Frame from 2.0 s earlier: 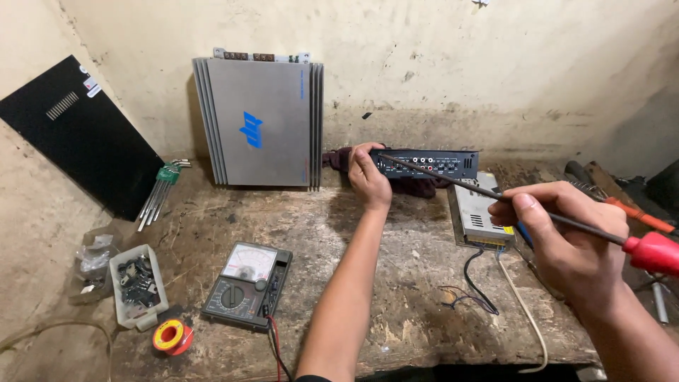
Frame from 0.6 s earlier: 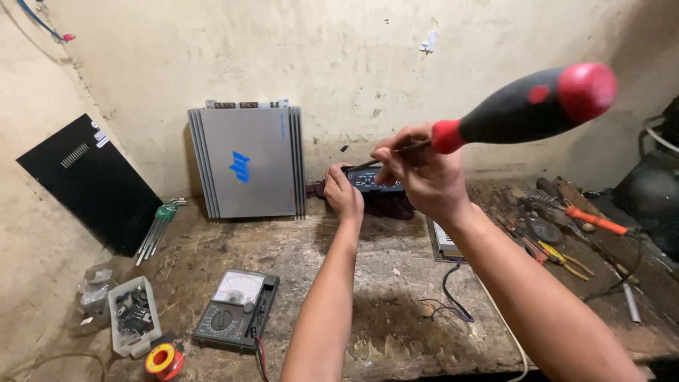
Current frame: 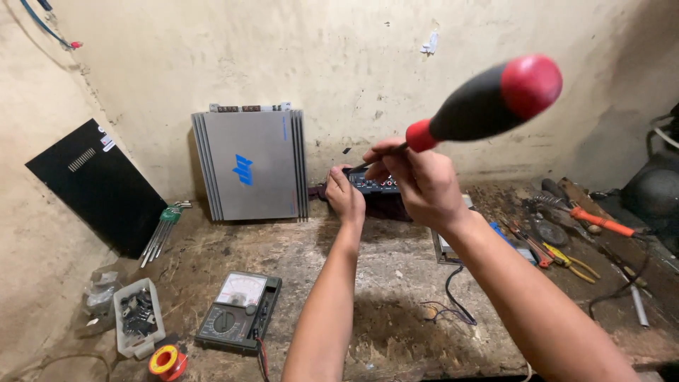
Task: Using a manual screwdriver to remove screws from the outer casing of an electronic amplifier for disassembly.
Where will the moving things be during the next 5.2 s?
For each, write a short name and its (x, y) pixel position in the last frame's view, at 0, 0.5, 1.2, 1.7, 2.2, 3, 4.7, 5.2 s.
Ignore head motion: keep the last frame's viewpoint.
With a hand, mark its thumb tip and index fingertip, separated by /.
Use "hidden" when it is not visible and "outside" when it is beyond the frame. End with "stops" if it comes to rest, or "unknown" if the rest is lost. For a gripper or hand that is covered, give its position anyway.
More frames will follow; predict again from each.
long screwdriver with red and black handle: (403, 145) (393, 160) outside outside outside (536, 363) hidden hidden
open black amplifier with exposed circuit board: (379, 183) (372, 187) (372, 235) (370, 232) (365, 270) (377, 298) (383, 233) (383, 233)
left hand: (332, 169)/(352, 169) (332, 174)/(351, 177) (359, 283)/(349, 272) (432, 251)/(409, 248) (402, 314)/(391, 303) (395, 372)/(368, 353) (272, 215)/(273, 212) (164, 267)/(164, 271)
right hand: (383, 157)/(378, 148) (377, 166)/(374, 162) outside outside outside (536, 371)/(519, 364) unknown

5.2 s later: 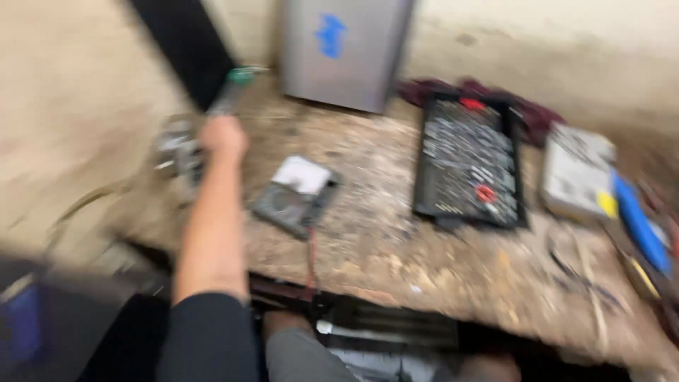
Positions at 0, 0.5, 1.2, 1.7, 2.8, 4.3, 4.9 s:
long screwdriver with red and black handle: hidden outside (473, 369) (473, 365) (521, 369) (515, 366) (514, 368)
left hand: (228, 132)/(227, 137) (324, 141)/(326, 138) (438, 233)/(441, 240) (450, 242)/(457, 244) (521, 303)/(516, 286) (529, 346)/(526, 360) (516, 348)/(528, 358)

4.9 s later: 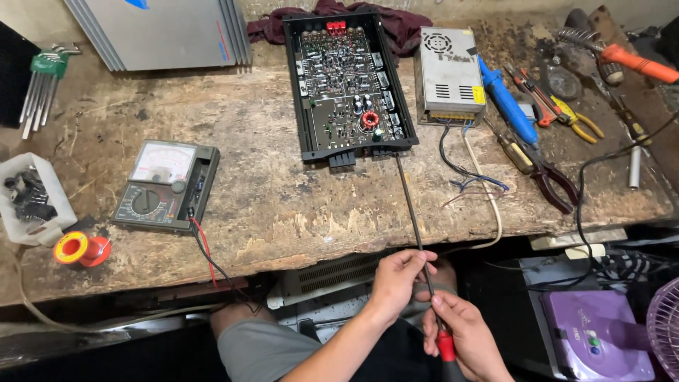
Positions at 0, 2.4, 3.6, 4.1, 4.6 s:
long screwdriver with red and black handle: (426, 272) (431, 288) (392, 286) (422, 284) (418, 283)
left hand: (424, 254)/(436, 258) (109, 131)/(87, 135) (343, 179)/(347, 179) (382, 169)/(389, 169) (374, 171)/(384, 170)
right hand: (433, 298)/(416, 299) (457, 297)/(445, 295) (410, 324)/(406, 298) (433, 322)/(433, 298) (428, 320)/(429, 296)

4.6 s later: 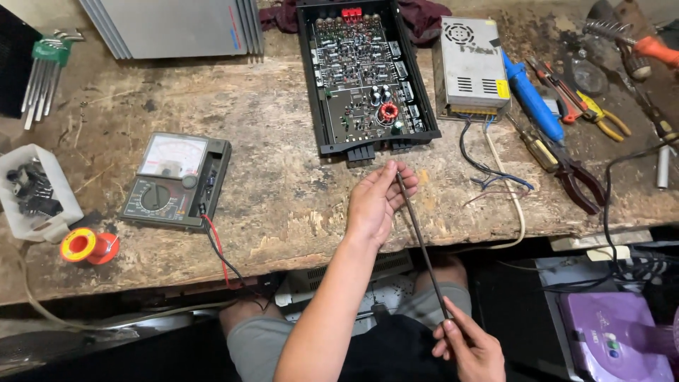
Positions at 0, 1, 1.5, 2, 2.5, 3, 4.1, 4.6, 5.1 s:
long screwdriver with red and black handle: (435, 284) (453, 261) (450, 257) (467, 265) (462, 266) (462, 258) (501, 243) stops
left hand: (395, 167)/(404, 166) (441, 184)/(433, 170) (438, 185)/(430, 167) (445, 187)/(443, 184) (448, 183)/(444, 194) (456, 176)/(443, 199) (486, 207)/(492, 206) (493, 203)/(492, 202) (491, 203)/(492, 202)
right hand: (446, 324)/(446, 298) (461, 299)/(463, 270) (458, 290)/(459, 263) (478, 282)/(459, 269) (463, 264)/(444, 269) (481, 298)/(462, 275) (544, 367)/(555, 343) (569, 351)/(556, 338) (561, 335)/(525, 321)

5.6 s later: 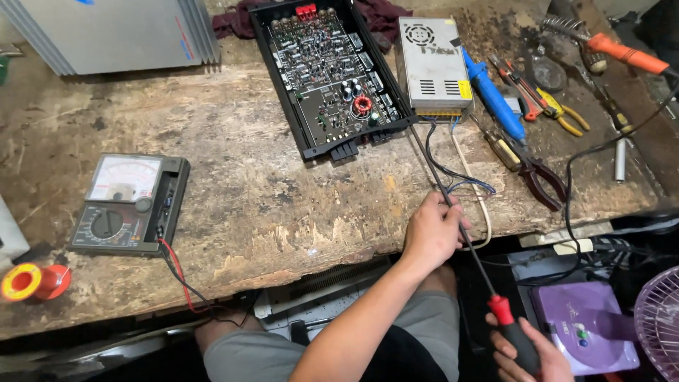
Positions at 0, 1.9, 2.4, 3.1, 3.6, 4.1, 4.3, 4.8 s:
long screwdriver with red and black handle: (469, 244) hidden (466, 231) (396, 308) (386, 302) (384, 285) (379, 280) (376, 275)
left hand: (456, 208)/(459, 206) (72, 132)/(67, 138) (58, 149)/(41, 156) (303, 201)/(305, 194) (311, 198)/(320, 192) (349, 212)/(337, 192) stops

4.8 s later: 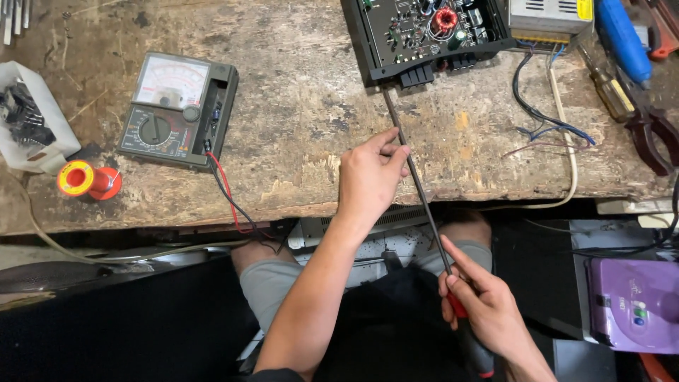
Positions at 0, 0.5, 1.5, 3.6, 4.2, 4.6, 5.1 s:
long screwdriver with red and black handle: (432, 223) (426, 225) (419, 230) (429, 255) (419, 248) (421, 245) (439, 225)
open black amplifier with exposed circuit board: (420, 11) (420, 11) (420, 11) (420, 11) (420, 11) (420, 11) outside
left hand: (406, 150)/(397, 129) (420, 236)/(429, 231) (425, 218)/(423, 230) outside (357, 125)/(365, 117) (369, 127)/(377, 119) (364, 71)/(365, 27)
right hand: (448, 280)/(443, 236) (442, 261)/(426, 265) (429, 255)/(425, 274) (444, 303)/(440, 295) (457, 305)/(451, 280) (459, 305)/(451, 276) (465, 290)/(456, 257)

